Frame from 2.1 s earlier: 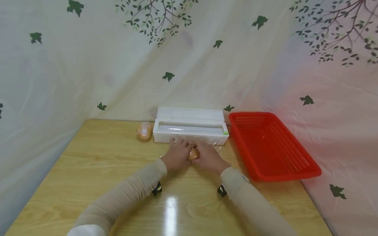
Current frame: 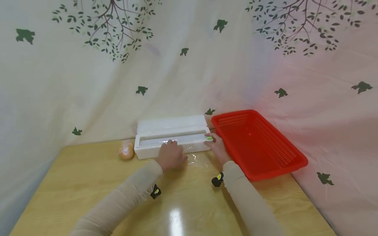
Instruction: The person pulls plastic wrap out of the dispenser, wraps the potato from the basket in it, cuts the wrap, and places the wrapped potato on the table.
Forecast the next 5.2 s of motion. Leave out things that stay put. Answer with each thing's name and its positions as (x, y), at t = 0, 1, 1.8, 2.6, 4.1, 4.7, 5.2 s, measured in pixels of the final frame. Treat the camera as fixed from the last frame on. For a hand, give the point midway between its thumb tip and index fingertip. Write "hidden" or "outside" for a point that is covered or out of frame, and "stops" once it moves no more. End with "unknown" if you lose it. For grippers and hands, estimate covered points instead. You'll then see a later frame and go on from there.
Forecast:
clear plastic wrap sheet: (194, 160) (198, 161) (198, 161) (174, 164) (174, 164) (174, 163) (167, 165)
left hand: (185, 155) (204, 143) (134, 152) (145, 153) (172, 165) (172, 163) (167, 157)
right hand: (205, 138) (205, 142) (203, 144) (205, 146) (180, 161) (180, 158) (183, 169)

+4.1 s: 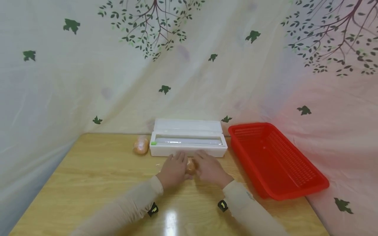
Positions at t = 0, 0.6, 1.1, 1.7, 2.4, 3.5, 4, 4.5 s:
yellow-brown potato: (190, 166) (191, 164) (189, 161) (199, 182) (198, 184) (190, 197) (187, 204) (186, 200)
clear plastic wrap sheet: (190, 165) (191, 164) (187, 166) (198, 191) (194, 191) (192, 191) stops
left hand: (189, 166) (190, 164) (188, 158) (204, 176) (194, 178) (193, 181) (199, 189) (194, 195)
right hand: (196, 163) (198, 160) (206, 172) (199, 171) (197, 177) (189, 192) (188, 206) unknown

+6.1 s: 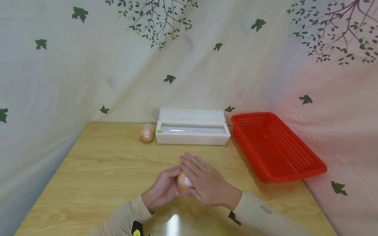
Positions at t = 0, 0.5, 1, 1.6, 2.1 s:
yellow-brown potato: (185, 182) (181, 178) (149, 152) (127, 134) (130, 133)
clear plastic wrap sheet: (185, 182) (181, 178) (149, 151) (128, 134) (130, 132)
left hand: (188, 166) (181, 157) (151, 145) (127, 129) (125, 127)
right hand: (182, 176) (178, 175) (199, 149) (209, 146) (213, 147)

